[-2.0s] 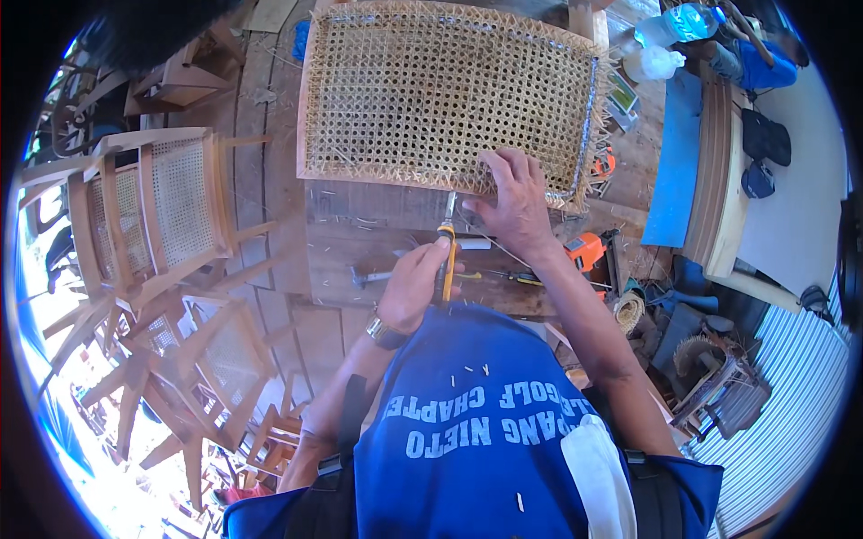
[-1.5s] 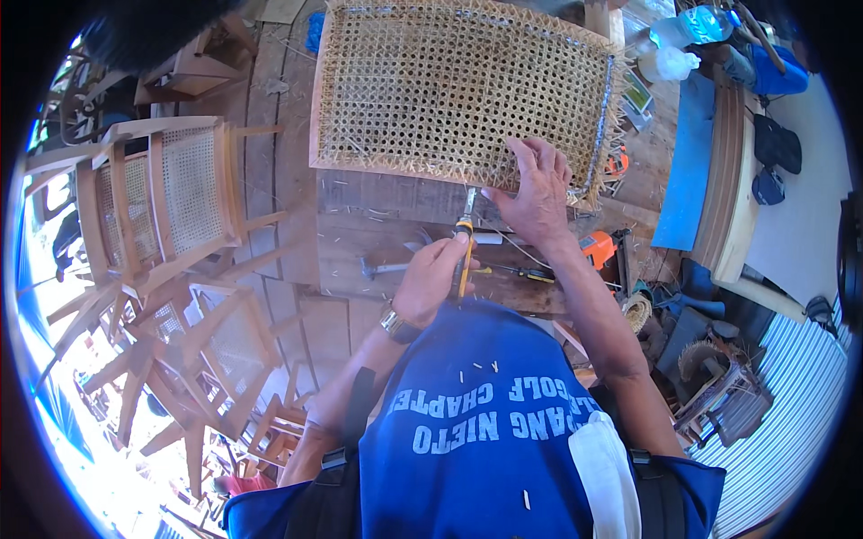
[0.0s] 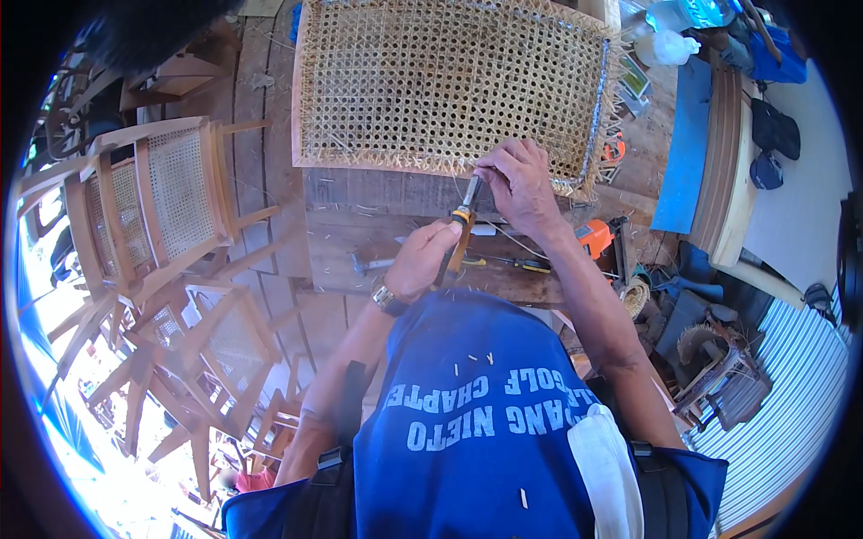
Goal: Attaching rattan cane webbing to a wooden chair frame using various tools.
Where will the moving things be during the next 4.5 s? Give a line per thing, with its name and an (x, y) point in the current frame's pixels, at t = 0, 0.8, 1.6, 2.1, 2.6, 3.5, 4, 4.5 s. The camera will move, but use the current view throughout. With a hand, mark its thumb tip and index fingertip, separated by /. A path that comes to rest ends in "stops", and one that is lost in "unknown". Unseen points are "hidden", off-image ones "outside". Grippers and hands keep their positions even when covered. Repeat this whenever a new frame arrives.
yellow and black pliers: (462, 218) (460, 212) (456, 207) (452, 202) (451, 204) (439, 191) (441, 199) (453, 205)
thin loose rattan strand: (520, 244) (520, 244) (520, 244) (540, 248) (538, 245) (532, 239) (525, 236) (521, 234)
left hand: (453, 227)/(460, 246) (455, 221)/(467, 238) (456, 215)/(442, 228) (447, 206)/(449, 231) (449, 214)/(454, 222) (437, 194)/(426, 198) (448, 208)/(436, 209) (455, 213)/(451, 207)
right hand: (481, 172)/(484, 165) (512, 175)/(510, 155) (493, 200)/(495, 183) (480, 219)/(476, 195) (478, 217)/(464, 195) (529, 238)/(514, 221) (567, 238)/(551, 223) (590, 246)/(578, 235)

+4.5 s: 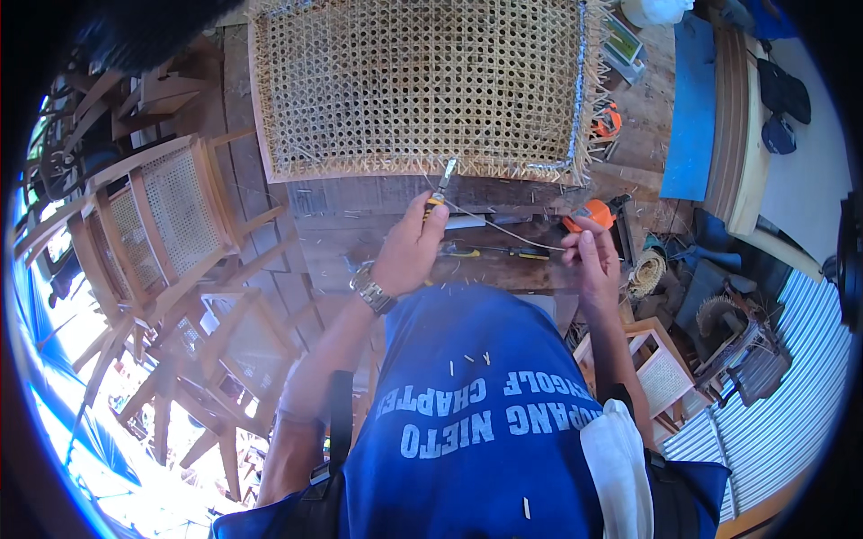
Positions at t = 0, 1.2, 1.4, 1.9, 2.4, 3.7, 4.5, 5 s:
yellow and black pliers: (436, 201) (441, 191) (440, 191) (443, 197) (394, 249) hidden (369, 236) (369, 236)
thin loose rattan strand: (504, 230) (511, 245) (507, 278) hidden hidden hidden hidden hidden
left hand: (437, 210)/(435, 202) (445, 194)/(451, 213) (443, 192)/(449, 213) (450, 210)/(437, 199) (406, 263)/(392, 255) (450, 173)/(447, 155) (412, 286)/(401, 289) (446, 182)/(447, 145)
right hand: (587, 234)/(575, 221) (565, 296)/(570, 267) (598, 254)/(618, 234) (583, 248)/(608, 222) (579, 248)/(606, 224) (579, 243)/(608, 223) (577, 245)/(604, 225) (582, 246)/(600, 228)

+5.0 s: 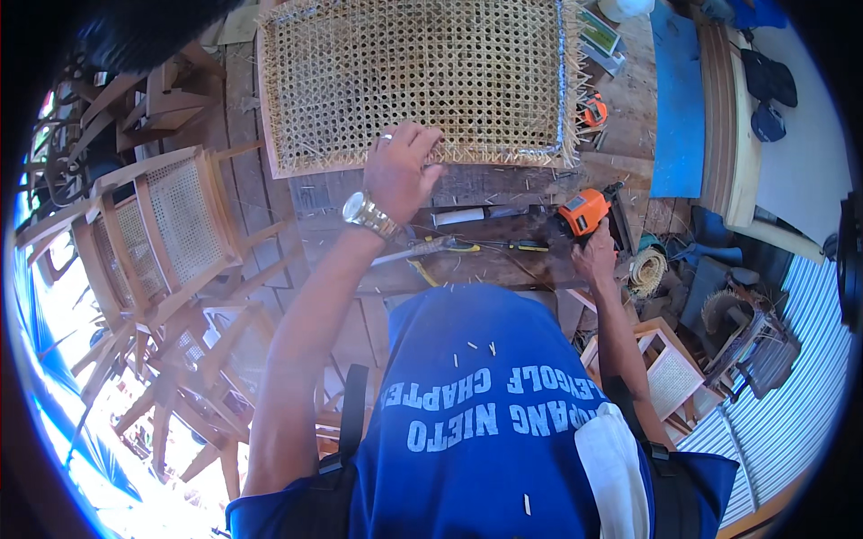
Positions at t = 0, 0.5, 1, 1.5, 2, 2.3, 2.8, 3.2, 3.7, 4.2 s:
orange pneumatic staple gun: (589, 216) (589, 218) (590, 218) (610, 231) (584, 226) (514, 174) (498, 160) (494, 158) (477, 141) (461, 157)
left hand: (442, 175)/(442, 138) (446, 169)/(462, 147) (443, 161)/(448, 129) (448, 169)/(458, 140) (446, 165)/(455, 144) (452, 166)/(461, 153) (462, 178)/(467, 163) (463, 187)/(468, 169) (462, 200)/(467, 181) (464, 201)/(469, 180)
right hand: (581, 240)/(597, 222) (577, 245)/(603, 220) (579, 245)/(605, 218) (603, 257)/(615, 245) (580, 251)/(583, 258) (511, 195)/(519, 205) (500, 189)/(506, 201) (502, 193)/(506, 209) (487, 178)/(492, 196) (466, 192)/(471, 205)

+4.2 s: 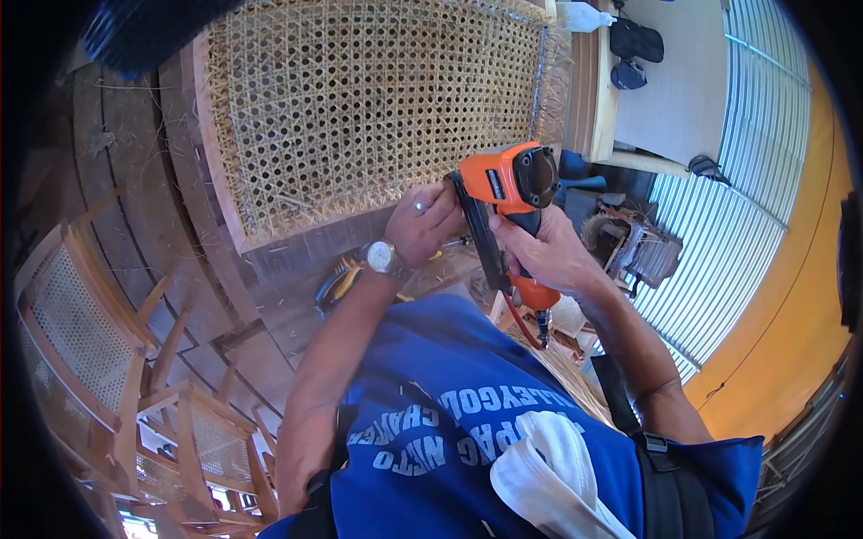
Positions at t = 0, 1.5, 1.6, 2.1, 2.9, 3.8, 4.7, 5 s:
orange pneumatic staple gun: (508, 199) (551, 229) (555, 228) (571, 225) (554, 184) (540, 185) (544, 195) (535, 198)
left hand: (453, 220)/(461, 202) (446, 199)/(462, 178) (450, 193)/(463, 170) (458, 189)/(470, 163) (469, 196)/(481, 175) (470, 202)/(481, 188) (473, 205)/(486, 186) (475, 210)/(483, 194)
right hand: (493, 223)/(492, 232) (540, 244)/(538, 244) (546, 239)/(545, 235) (564, 237)/(559, 238) (549, 204)/(549, 213) (534, 206)/(533, 213) (537, 213)/(542, 232) (524, 218)/(522, 222)

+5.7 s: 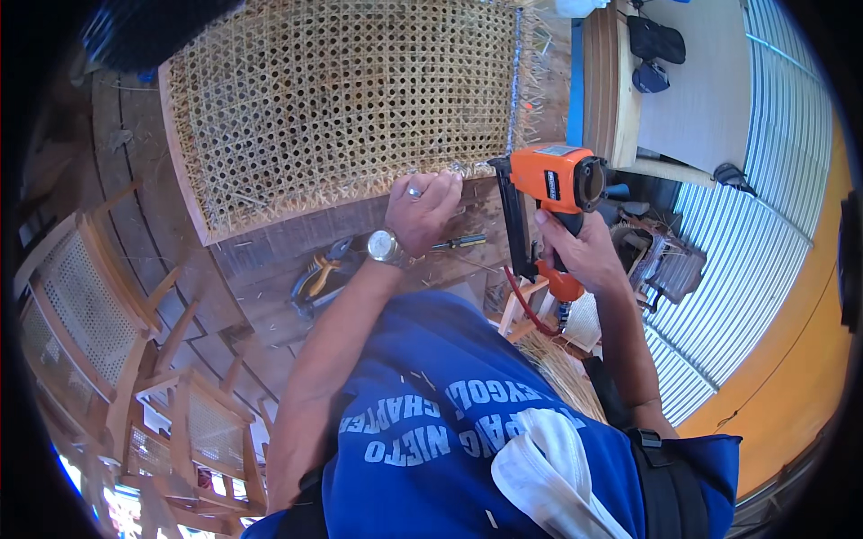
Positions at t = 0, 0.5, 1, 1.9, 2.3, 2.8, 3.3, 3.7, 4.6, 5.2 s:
orange pneumatic staple gun: (553, 195) (530, 195) (549, 184) (526, 190) (555, 190) (536, 191) (552, 207) (557, 203) (506, 199) (510, 204)
left hand: (448, 203)/(461, 178) (455, 206)/(467, 177) (453, 203)/(464, 180) (454, 204)/(466, 181) (452, 202)/(466, 177) (449, 204)/(465, 177) (459, 204)/(465, 180) (451, 237)/(451, 216) (422, 210)/(431, 194) (399, 229)/(405, 208)
right hand: (537, 215)/(541, 229) (519, 212)/(523, 227) (534, 204)/(534, 215) (511, 209)/(514, 215) (539, 211)/(541, 223) (521, 209)/(517, 209) (537, 226)/(541, 232) (543, 220)/(546, 230) (490, 224)/(490, 224) (488, 226)/(490, 232)

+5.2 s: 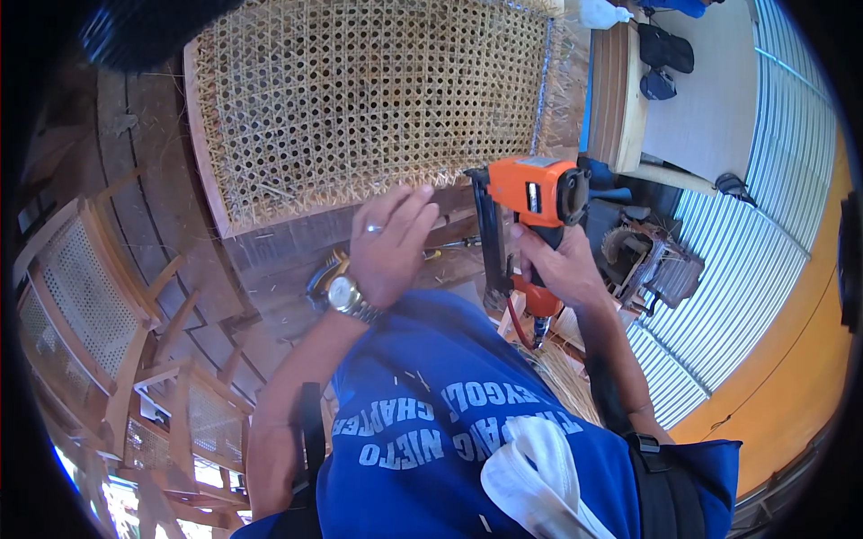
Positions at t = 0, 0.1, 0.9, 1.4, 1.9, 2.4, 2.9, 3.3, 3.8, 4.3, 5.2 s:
orange pneumatic staple gun: (533, 209) (531, 206) (514, 208) (519, 216) (523, 210) (523, 205) (523, 206) (510, 211) (505, 209) (501, 209) (489, 210)
left hand: (423, 228)/(432, 208) (410, 234)/(414, 214) (398, 234)/(402, 211) (370, 240)/(363, 218) (198, 166)/(206, 158) (194, 165)/(214, 159) (195, 155)/(218, 147) (196, 156)/(219, 147) (197, 155)/(220, 145) stops
right hand: (512, 229)/(513, 234) (513, 229)/(511, 232) (495, 229)/(494, 230) (500, 236)/(501, 235) (503, 231)/(501, 226) (504, 223)/(504, 227) (503, 227)/(500, 225) (489, 231)/(487, 232) (486, 229)/(492, 234) (480, 233)/(482, 239) (471, 233)/(473, 239)

